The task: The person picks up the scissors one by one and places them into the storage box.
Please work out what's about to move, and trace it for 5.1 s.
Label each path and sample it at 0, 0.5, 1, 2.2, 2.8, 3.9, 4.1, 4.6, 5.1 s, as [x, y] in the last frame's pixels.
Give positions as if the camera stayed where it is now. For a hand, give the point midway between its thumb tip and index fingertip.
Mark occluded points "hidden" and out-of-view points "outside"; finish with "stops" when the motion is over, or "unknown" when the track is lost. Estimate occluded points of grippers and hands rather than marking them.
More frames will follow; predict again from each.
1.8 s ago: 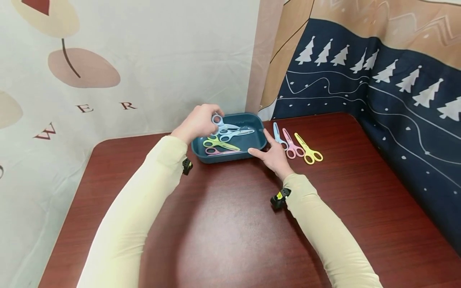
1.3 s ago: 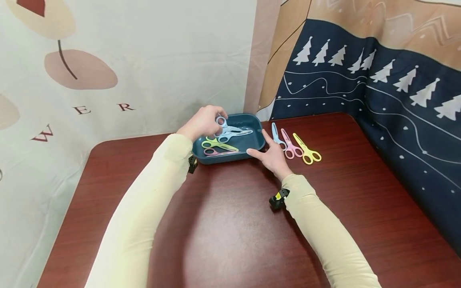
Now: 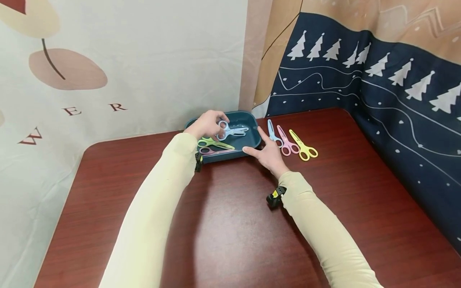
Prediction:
left hand: [219, 129] [218, 130] [215, 135] [214, 135] [205, 130] [185, 132] [180, 133] [175, 138] [177, 143]

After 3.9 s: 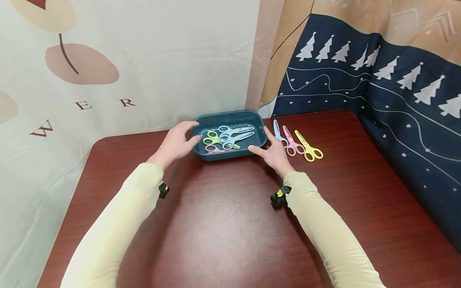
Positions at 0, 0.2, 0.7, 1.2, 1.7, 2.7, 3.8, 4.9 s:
left hand: [192, 130] [188, 130] [183, 135] [185, 140] [192, 143] stops

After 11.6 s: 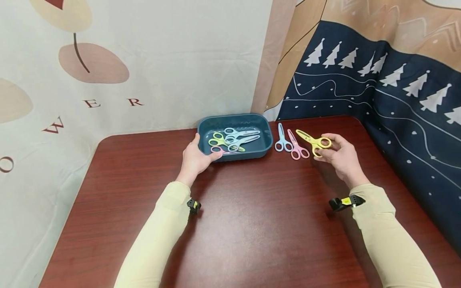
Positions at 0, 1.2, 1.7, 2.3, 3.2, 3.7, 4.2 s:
yellow scissors: [314, 142] [302, 135] [297, 132] [289, 128] [274, 126] [268, 126] [263, 126]
right hand: [314, 143] [302, 135] [297, 132] [290, 129] [275, 126] [269, 125] [265, 125]

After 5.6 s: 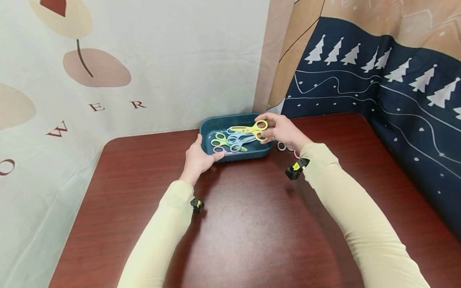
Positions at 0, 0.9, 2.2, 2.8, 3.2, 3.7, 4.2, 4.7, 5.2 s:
yellow scissors: [251, 130] [248, 135] [246, 139] [245, 141] [236, 146] stops
right hand: [252, 127] [247, 133] [246, 134] [247, 137] [248, 137] [249, 134] [254, 132] [264, 128] [274, 128]

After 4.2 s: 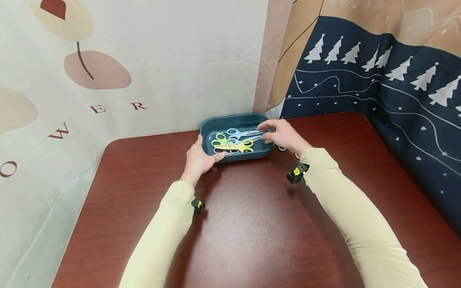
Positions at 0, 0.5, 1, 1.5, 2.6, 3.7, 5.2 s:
pink scissors: [297, 152] [297, 152] [297, 152] [297, 152] [297, 152] [290, 143] [297, 146]
right hand: [254, 132] [264, 128] [274, 128] [282, 130] [299, 138] [296, 149] [298, 150]

